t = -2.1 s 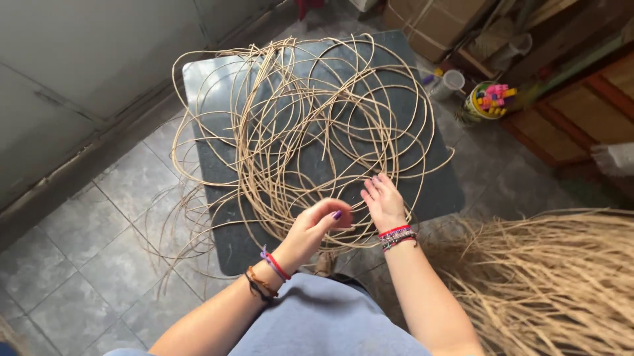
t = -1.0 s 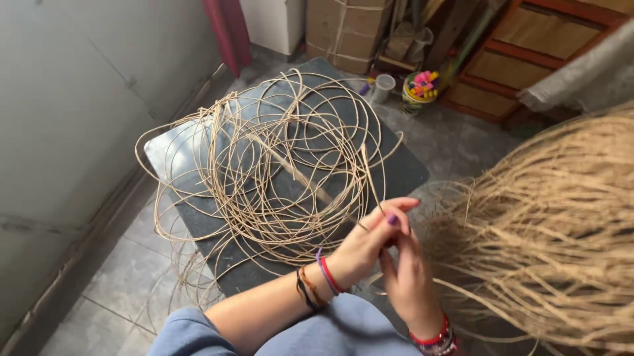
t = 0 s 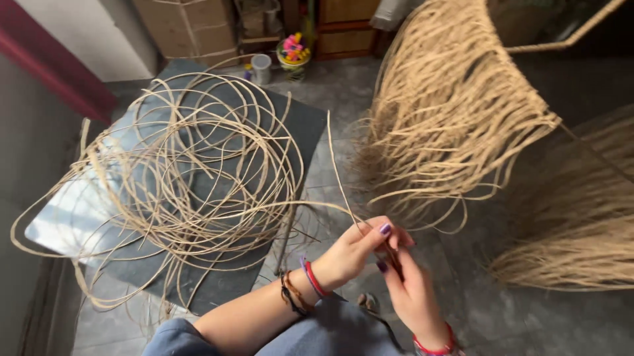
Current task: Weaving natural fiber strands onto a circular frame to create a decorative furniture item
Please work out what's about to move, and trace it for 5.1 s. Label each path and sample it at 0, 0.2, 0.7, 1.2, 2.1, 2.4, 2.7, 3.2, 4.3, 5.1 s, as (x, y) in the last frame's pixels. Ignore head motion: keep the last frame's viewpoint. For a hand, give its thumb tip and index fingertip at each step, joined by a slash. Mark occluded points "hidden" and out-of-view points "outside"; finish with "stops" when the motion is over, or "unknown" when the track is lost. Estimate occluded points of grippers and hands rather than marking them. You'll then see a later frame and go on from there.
tan fiber strand: (386, 249) (380, 247) (375, 231) (367, 227) (399, 240) (414, 261) (431, 269) (494, 276) (570, 280) (562, 253)
left hand: (387, 226)/(393, 248) (344, 194)/(358, 209) (312, 200)/(332, 206) (292, 192)/(307, 196) (342, 202)/(357, 216) (396, 242)/(406, 256) (429, 256)/(433, 269) (484, 238)/(489, 260) (577, 279)/(604, 260) (544, 247)/(543, 248)
right hand: (386, 264)/(386, 236) (402, 267)/(400, 276) (399, 250)/(393, 248) (416, 244)/(402, 241) (434, 259)/(418, 251) (433, 265)/(419, 256) (445, 276)/(428, 269) (509, 289)/(487, 287) (563, 285)/(563, 297) (581, 267)/(573, 271)

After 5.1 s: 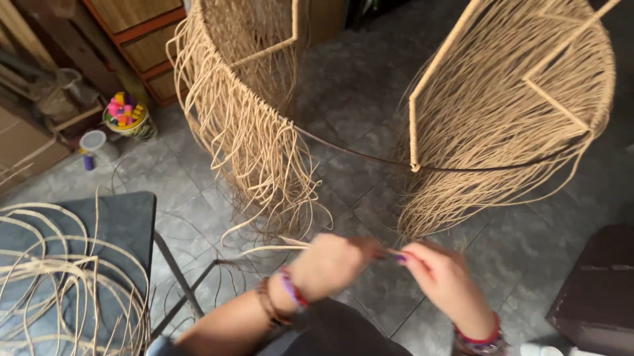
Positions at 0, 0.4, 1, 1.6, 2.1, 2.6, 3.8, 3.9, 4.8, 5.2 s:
tan fiber strand: (386, 252) (370, 252) (344, 238) (352, 216) (356, 192) (344, 188) (362, 167) (361, 171) (356, 166) (347, 171)
left hand: (369, 256)/(372, 254) (360, 273)/(371, 220) (341, 252)/(358, 214) (341, 221)/(346, 220) (337, 199)/(333, 203) (307, 181)/(306, 195) (342, 186)/(337, 195) (352, 205)/(351, 224) (343, 205)/(348, 194) (331, 210)/(332, 213)
right hand: (405, 258)/(402, 263) (377, 258)/(377, 259) (344, 243)/(351, 249) (362, 222)/(362, 223) (374, 198)/(372, 201) (382, 199)/(373, 198) (370, 188)/(381, 161) (367, 205)/(366, 186) (369, 193)/(361, 192) (360, 191)/(355, 191)

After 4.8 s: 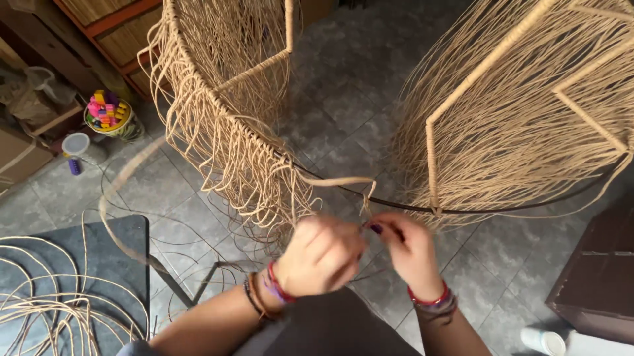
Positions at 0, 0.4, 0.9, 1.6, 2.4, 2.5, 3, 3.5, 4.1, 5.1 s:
tan fiber strand: (368, 201) (356, 202) (358, 197) (357, 196) (358, 194) (355, 194) (354, 196) (351, 193) (354, 195) (356, 189)
left hand: (357, 257)/(362, 243) (343, 259)/(342, 255) (352, 236)/(360, 240) (351, 273)/(349, 281) (360, 236)/(363, 250) (345, 244)/(363, 252) (363, 247)/(355, 256) (359, 251)/(346, 264) (344, 276)/(355, 281) (348, 128)/(335, 162)
right hand: (381, 224)/(371, 223) (370, 221)/(365, 219) (364, 211)/(363, 204) (371, 207)/(362, 202) (374, 204)/(364, 197) (370, 204)/(360, 196) (364, 201)/(357, 195) (366, 206)/(358, 198) (368, 201)/(358, 195) (363, 211)/(364, 204)

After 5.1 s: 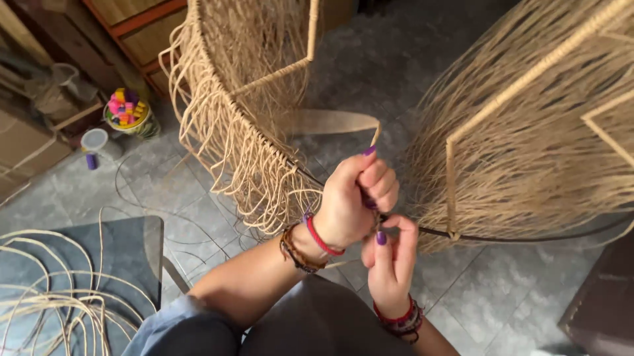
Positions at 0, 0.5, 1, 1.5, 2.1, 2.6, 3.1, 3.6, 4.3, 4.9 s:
tan fiber strand: (377, 216) (377, 219) (370, 214) (358, 210) (327, 212) (302, 175) (337, 169) hidden hidden hidden
left hand: (373, 154)/(358, 186) (372, 127)/(358, 161) (365, 118)/(362, 151) (334, 243)/(327, 266) (306, 252)/(299, 264) (308, 204)/(324, 193) (337, 215)/(348, 192) (315, 247)/(312, 211) outside outside
right hand: (382, 235)/(383, 227) (380, 252)/(381, 247) (370, 244)/(364, 245) (345, 261)/(344, 232) (357, 218)/(362, 215) (368, 203)/(370, 199) (393, 195)/(397, 165) (333, 274)/(319, 247) (154, 345)/(147, 314) (80, 355)/outside

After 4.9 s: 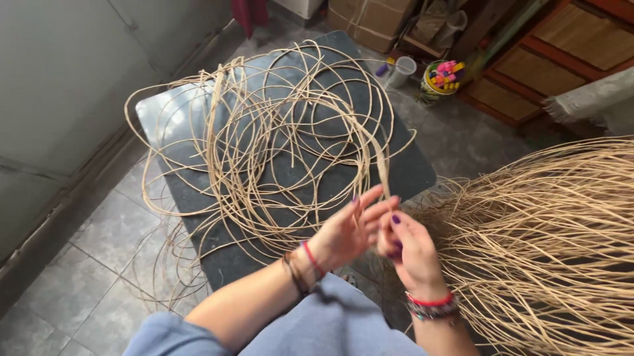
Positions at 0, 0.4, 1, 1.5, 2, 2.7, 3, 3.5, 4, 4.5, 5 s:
tan fiber strand: (383, 178) (370, 179) (404, 177) (392, 176) (386, 182) (406, 202) (403, 206) (403, 187) (426, 220) (411, 212) (423, 217)
left hand: (356, 201)/(383, 190) (362, 144)/(368, 157) (418, 179)/(426, 193) (373, 140)/(384, 156) (392, 173)/(410, 186) (412, 194)/(432, 177) (377, 168)/(404, 161) (358, 146)/(389, 137) (391, 183)/(423, 180) (402, 192)/(426, 179) (410, 188)/(429, 173)
right hand: (394, 216)/(385, 230) (453, 259)/(447, 243) (433, 249)/(429, 233) (445, 256)/(439, 248) (442, 247)/(476, 220) (420, 240)/(410, 224) (433, 264)/(424, 258) (455, 257)/(434, 259) (474, 246)/(465, 239) (453, 234)/(441, 220) (445, 240)/(435, 231)

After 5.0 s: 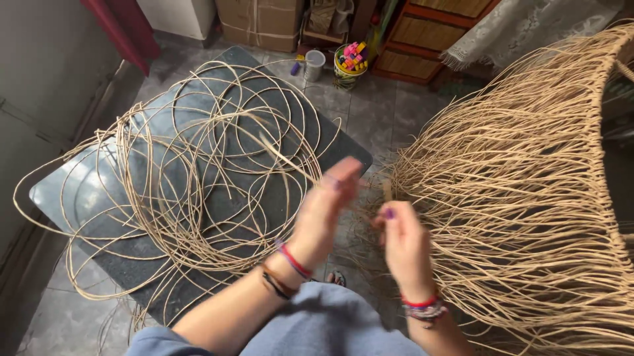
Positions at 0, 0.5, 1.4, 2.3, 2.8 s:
tan fiber strand: (365, 206) (381, 229) outside outside outside
left hand: (340, 186)/(354, 164) (369, 207)/(391, 204) outside outside outside
right hand: (391, 218)/(380, 213) (392, 238)/(381, 244) outside outside outside

